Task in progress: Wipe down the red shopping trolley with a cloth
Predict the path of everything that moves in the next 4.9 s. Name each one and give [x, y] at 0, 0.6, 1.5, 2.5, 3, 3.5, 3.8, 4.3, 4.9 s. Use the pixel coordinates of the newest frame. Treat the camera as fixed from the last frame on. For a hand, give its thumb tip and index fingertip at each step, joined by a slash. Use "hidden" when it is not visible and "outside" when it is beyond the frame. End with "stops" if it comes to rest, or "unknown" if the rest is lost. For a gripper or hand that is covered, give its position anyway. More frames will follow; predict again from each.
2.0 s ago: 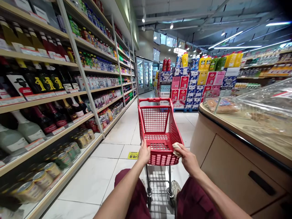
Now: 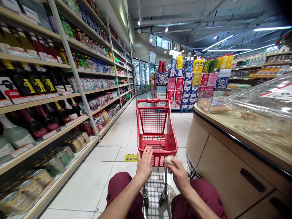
small off-white cloth: [169, 161] [174, 160] [146, 154] [162, 164] [169, 153] [171, 165] [172, 161] [167, 152] [167, 152]
left hand: [148, 162]/[154, 150] [148, 162]/[153, 150] [135, 165]/[138, 150] [141, 167]/[146, 151] [150, 168]/[157, 153] [149, 169]/[158, 155] [149, 170]/[158, 155] [143, 160]/[147, 149] [143, 164]/[146, 149]
right hand: [172, 167]/[166, 165] [177, 166]/[172, 167] [149, 166]/[143, 164] [164, 169]/[159, 168] [170, 165]/[164, 162] [174, 167]/[171, 170] [176, 164]/[173, 166] [168, 155]/[167, 146] [168, 155]/[162, 148]

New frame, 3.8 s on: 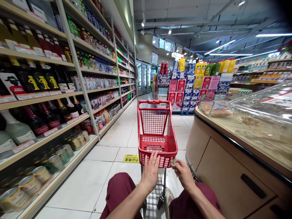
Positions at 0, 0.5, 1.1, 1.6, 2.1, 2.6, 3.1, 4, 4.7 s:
small off-white cloth: [173, 162] [169, 153] [168, 153] [159, 152] [152, 150] [151, 148] [148, 147] [157, 148] [160, 147]
left hand: [150, 170]/[160, 155] [144, 161]/[149, 149] [144, 164]/[147, 149] [141, 162]/[143, 148] [140, 163]/[143, 148] [139, 163]/[143, 148] [137, 161]/[142, 148] [143, 161]/[149, 149] [143, 163]/[149, 149]
right hand: [177, 166]/[174, 167] [169, 156]/[168, 147] [169, 156]/[164, 149] [162, 156]/[157, 149] [156, 156]/[150, 149] [154, 156]/[148, 149] [149, 154]/[144, 148] [160, 156]/[155, 149] [162, 156]/[156, 149]

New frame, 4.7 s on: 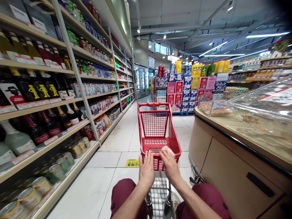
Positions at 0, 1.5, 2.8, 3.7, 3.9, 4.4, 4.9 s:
small off-white cloth: [164, 150] [155, 150] [156, 150] [163, 151] [175, 151] [166, 154] [163, 151]
left hand: [147, 167]/[152, 153] [141, 167]/[146, 153] [145, 167]/[149, 152] [149, 168]/[154, 153] [149, 169]/[152, 153] [147, 167]/[147, 152] [145, 167]/[148, 152]
right hand: [166, 159]/[160, 152] [158, 159]/[152, 152] [163, 161]/[155, 153] [171, 161]/[163, 153] [180, 161]/[172, 152] [175, 161]/[169, 155] [168, 160]/[162, 153]

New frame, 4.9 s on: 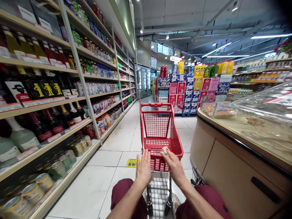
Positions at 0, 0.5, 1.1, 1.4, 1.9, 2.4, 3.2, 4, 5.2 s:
red shopping trolley: [160, 140] [160, 140] [161, 140] [160, 140] [160, 140] [161, 141] [163, 142] [153, 147] [153, 148]
small off-white cloth: [165, 152] [164, 154] [177, 153] [159, 154] [175, 154] [179, 152] [180, 155] [191, 156] [167, 158]
left hand: [147, 167]/[150, 152] [148, 169]/[149, 153] [150, 170]/[150, 153] [149, 170]/[150, 153] [150, 171]/[150, 153] [151, 170]/[151, 153] [159, 165]/[161, 160] [152, 158]/[155, 143] [163, 155]/[163, 156]
right hand: [170, 161]/[164, 154] [168, 159]/[163, 152] [181, 160]/[174, 151] [168, 162]/[161, 154] [178, 162]/[171, 152] [183, 161]/[176, 152] [186, 163]/[178, 153] [194, 165]/[186, 152] [164, 161]/[164, 152]

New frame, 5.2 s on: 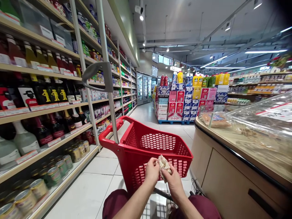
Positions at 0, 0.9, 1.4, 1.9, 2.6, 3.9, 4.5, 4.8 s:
small off-white cloth: [164, 165] [187, 156] [185, 157] [167, 152] [125, 145] [178, 156] [178, 155] [165, 154]
left hand: [160, 163]/[160, 163] [140, 152]/[142, 150] [136, 159]/[138, 147] [129, 159]/[130, 146] [118, 157]/[124, 146] [149, 166]/[151, 153] [149, 169]/[151, 154] [150, 168]/[152, 153]
right hand: [161, 168]/[162, 160] [186, 160]/[180, 152] [185, 160]/[179, 153] [170, 156]/[165, 150] [130, 150]/[125, 141] [185, 164]/[178, 153] [185, 167]/[178, 155] [172, 165]/[166, 154]

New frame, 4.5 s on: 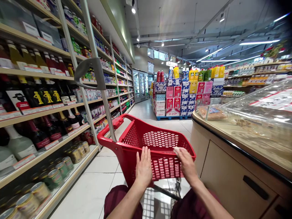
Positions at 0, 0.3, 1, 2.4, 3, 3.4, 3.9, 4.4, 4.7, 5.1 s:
red shopping trolley: [150, 152] [150, 152] [151, 152] [151, 159] stops
small off-white cloth: [176, 150] [163, 149] [178, 151] [100, 130] [100, 119] [101, 119] [119, 173] [131, 148] [139, 168] [155, 166]
left hand: [148, 165]/[150, 150] [149, 164]/[151, 150] [141, 163]/[141, 148] [106, 156]/[108, 142] [106, 159]/[108, 143] [107, 158]/[108, 142] [103, 171]/[107, 153] [117, 169]/[121, 153] unknown
right hand: [183, 160]/[175, 150] [171, 159]/[164, 150] [180, 160]/[174, 149] [113, 131]/[98, 130] [112, 124]/[97, 124] [112, 128]/[99, 127] [122, 176]/[114, 174] [136, 163]/[128, 157] [145, 172]/[137, 167] [163, 173]/[156, 167]

